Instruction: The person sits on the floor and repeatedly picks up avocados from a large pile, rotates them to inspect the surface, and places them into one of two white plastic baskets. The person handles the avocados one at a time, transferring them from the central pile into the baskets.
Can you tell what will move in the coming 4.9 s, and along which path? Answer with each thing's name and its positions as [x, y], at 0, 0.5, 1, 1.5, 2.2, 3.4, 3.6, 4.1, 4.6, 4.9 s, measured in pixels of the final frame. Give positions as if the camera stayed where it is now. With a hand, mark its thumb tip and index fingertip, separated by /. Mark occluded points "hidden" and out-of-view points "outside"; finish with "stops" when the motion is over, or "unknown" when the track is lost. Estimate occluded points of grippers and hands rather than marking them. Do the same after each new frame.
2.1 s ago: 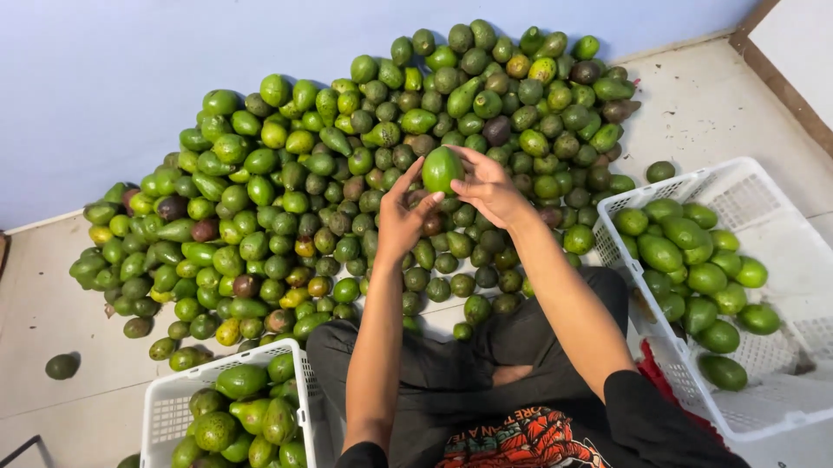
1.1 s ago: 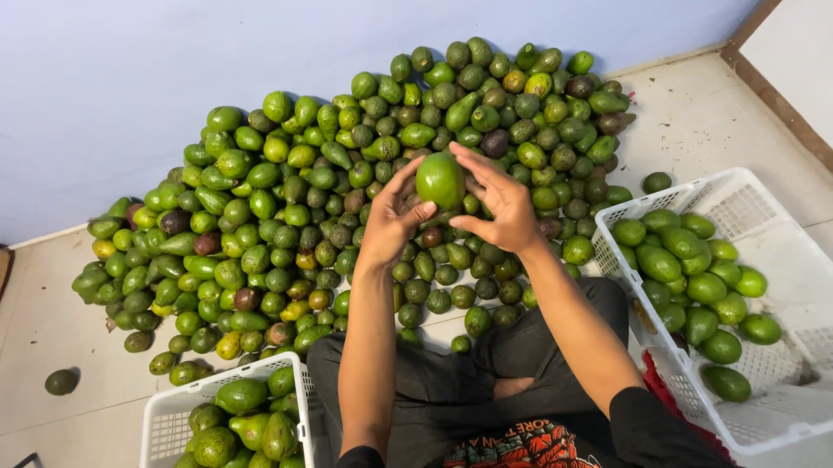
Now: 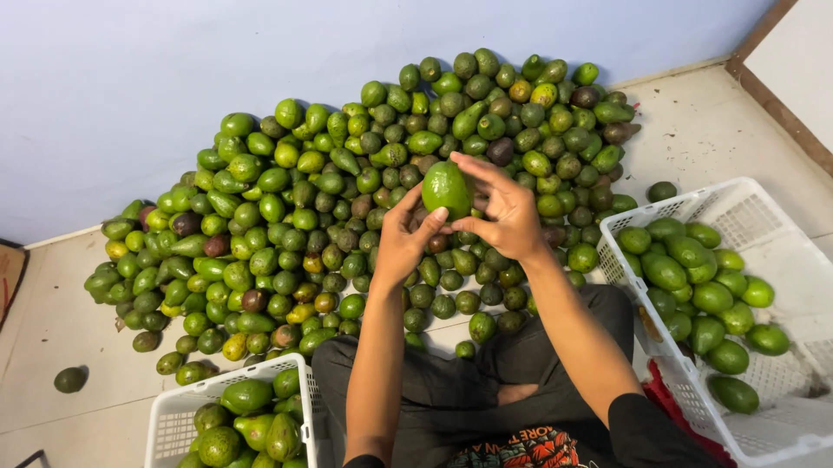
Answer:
glossy oval green avocado: [446, 190] [435, 188] [458, 172] [438, 170] [446, 163] [462, 176] [464, 177] [462, 184] [572, 238] [669, 248]
left hand: [443, 210]/[435, 177] [453, 203]/[407, 177] [457, 205]/[430, 150] [450, 193]/[424, 135] [461, 194]/[430, 134] [473, 200]/[441, 143] [470, 201]/[438, 143] [467, 206]/[446, 153] [570, 266]/[572, 215] [610, 314]/[609, 271]
right hand: [448, 224]/[459, 162] [461, 199]/[461, 173] [460, 186]/[467, 146] [454, 168]/[446, 145] [461, 179]/[446, 156] [488, 176]/[450, 176] [486, 182]/[457, 174] [482, 197]/[455, 178] [573, 246]/[577, 224] [649, 253]/[690, 238]

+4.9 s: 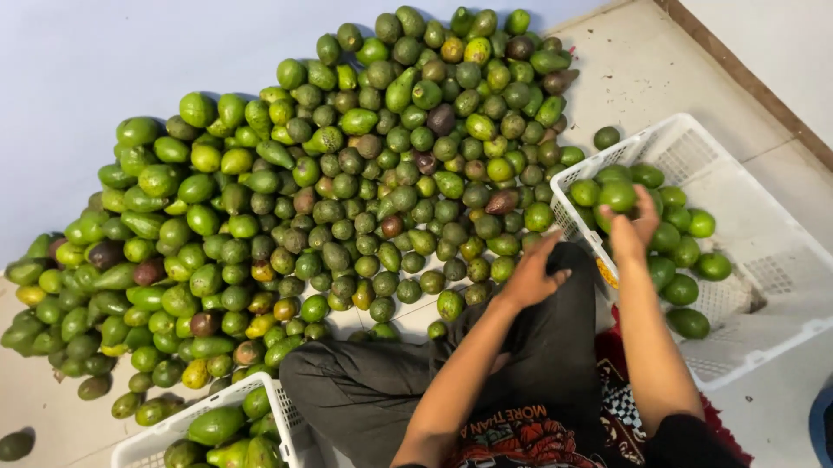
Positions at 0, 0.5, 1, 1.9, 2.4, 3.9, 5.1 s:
glossy oval green avocado: [617, 198] [650, 171] stops
long-necked green avocado: [384, 333] [384, 333] [384, 333] [373, 309] [367, 294] [382, 173] [385, 195]
left hand: [568, 274]/[563, 232] [538, 313]/[535, 281] [534, 315]/[531, 286] [380, 319]/[371, 319] [378, 314]/[350, 294] [403, 211]/[358, 173] [378, 191]/[378, 168]
right hand: [599, 205]/[636, 184] [643, 164]/[668, 163] [614, 182]/[626, 172] [419, 304]/[409, 291] [420, 283]/[414, 268] [397, 186]/[385, 154] [421, 201]/[382, 156]

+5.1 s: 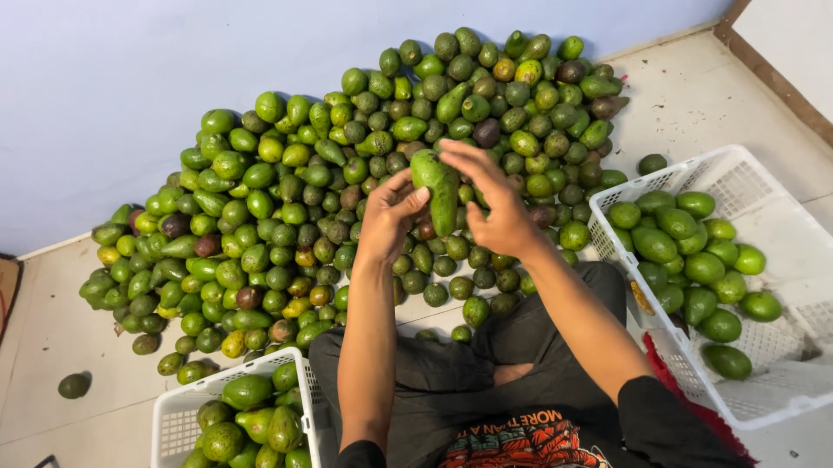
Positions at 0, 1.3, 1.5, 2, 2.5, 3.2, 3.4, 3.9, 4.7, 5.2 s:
long-necked green avocado: [436, 189] [431, 162] [435, 161] [431, 163] [430, 160] [442, 168] [433, 172] [433, 182] [276, 285] [223, 448]
left hand: [428, 188]/[430, 168] [458, 192]/[410, 158] [461, 191]/[410, 158] [459, 191]/[404, 157] [418, 187]/[426, 162] [444, 203]/[423, 173] [430, 200]/[422, 176] [426, 207]/[431, 188] [301, 316]/[301, 316] [249, 459]/outside
right hand: [467, 200]/[438, 153] [451, 152]/[453, 124] [455, 155]/[455, 129] [446, 162]/[454, 130] [453, 159]/[453, 127] [428, 162]/[443, 143] [439, 152]/[439, 145] [442, 171]/[437, 169] [313, 308]/[310, 288] [330, 382]/[317, 373]

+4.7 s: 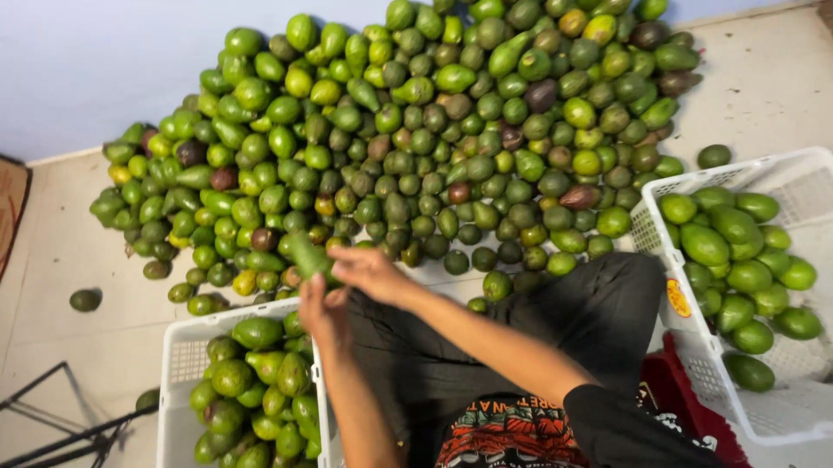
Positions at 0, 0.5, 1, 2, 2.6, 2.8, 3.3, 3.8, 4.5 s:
long-necked green avocado: [311, 260] [230, 401] [218, 432] [218, 432] hidden hidden hidden hidden hidden
glossy tapered green avocado: [326, 289] [326, 289] [324, 283] [402, 187] [470, 150] [468, 154] [484, 148] [476, 159] [473, 130]
left hand: [316, 274]/[315, 274] [251, 403]/[235, 427] [320, 295]/[315, 274] [391, 198]/[389, 175] [463, 165]/[463, 123] [466, 178]/[465, 128] [458, 160]/[466, 116] [441, 141]/[478, 163] [462, 146]/[460, 85]
right hand: [330, 269]/[328, 247] [340, 345]/[327, 333] [364, 314]/[356, 303] [434, 196]/[431, 179] [491, 157]/[487, 135] [491, 159]/[487, 137] [492, 155]/[493, 121] [471, 188]/[486, 130] [474, 161]/[486, 109]

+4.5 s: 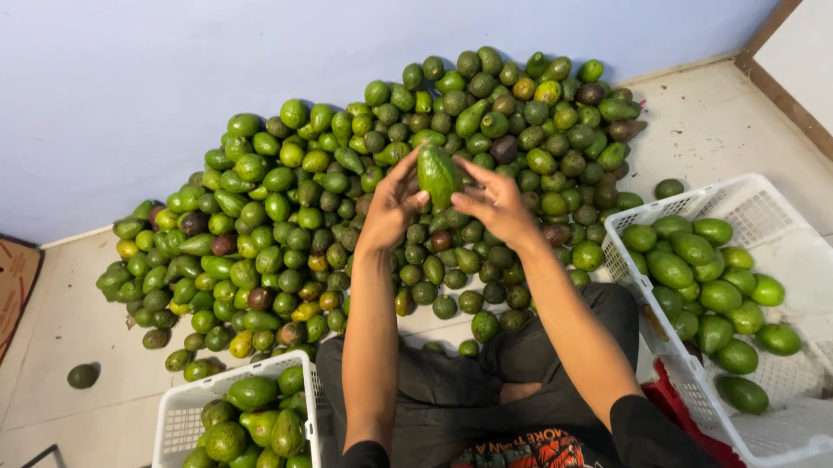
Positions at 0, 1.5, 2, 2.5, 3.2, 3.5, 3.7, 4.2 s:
glossy tapered green avocado: [439, 175] [429, 177] [442, 181] [429, 174] [436, 181] [436, 191] [436, 194] [463, 204]
left hand: [432, 190]/[425, 141] [414, 184]/[420, 165] [422, 192]/[430, 167] [409, 177]/[413, 163] [409, 191]/[419, 166] [444, 207]/[427, 178] [439, 209]/[429, 182] [456, 220]/[446, 202]
right hand: [443, 202]/[450, 158] [449, 190]/[466, 158] [434, 206]/[457, 166] [431, 210]/[456, 164] [428, 214]/[457, 172] [438, 214]/[455, 182] [440, 214]/[454, 186] [464, 232]/[476, 193]

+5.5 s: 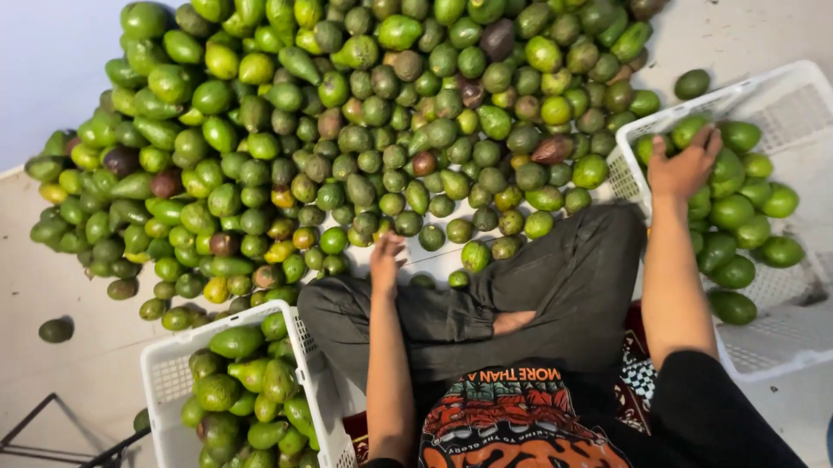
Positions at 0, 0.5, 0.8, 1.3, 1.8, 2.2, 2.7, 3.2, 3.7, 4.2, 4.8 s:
round bright green avocado: [335, 241] [319, 253] [327, 232] [348, 162] [412, 118] [428, 122] [404, 145] [384, 114] [397, 60] [385, 55] [378, 68]
left hand: [396, 239]/[396, 236] [351, 244]/[333, 228] [340, 237]/[332, 224] [368, 175]/[318, 140] [416, 130]/[401, 91] [404, 156]/[400, 86] [368, 122]/[414, 126] [395, 134]/[360, 52] [375, 86]/[349, 6] [401, 86]/outside [399, 90]/[355, 14]
right hand: [657, 136]/[711, 124] [666, 147]/[718, 124] [666, 160]/[706, 131] [516, 163]/[519, 133] [438, 100]/[422, 95] [434, 147]/[445, 64] [416, 165]/[416, 106] [443, 99]/[434, 82] [409, 86]/[413, 3] [396, 89]/outside [387, 106]/[414, 5]

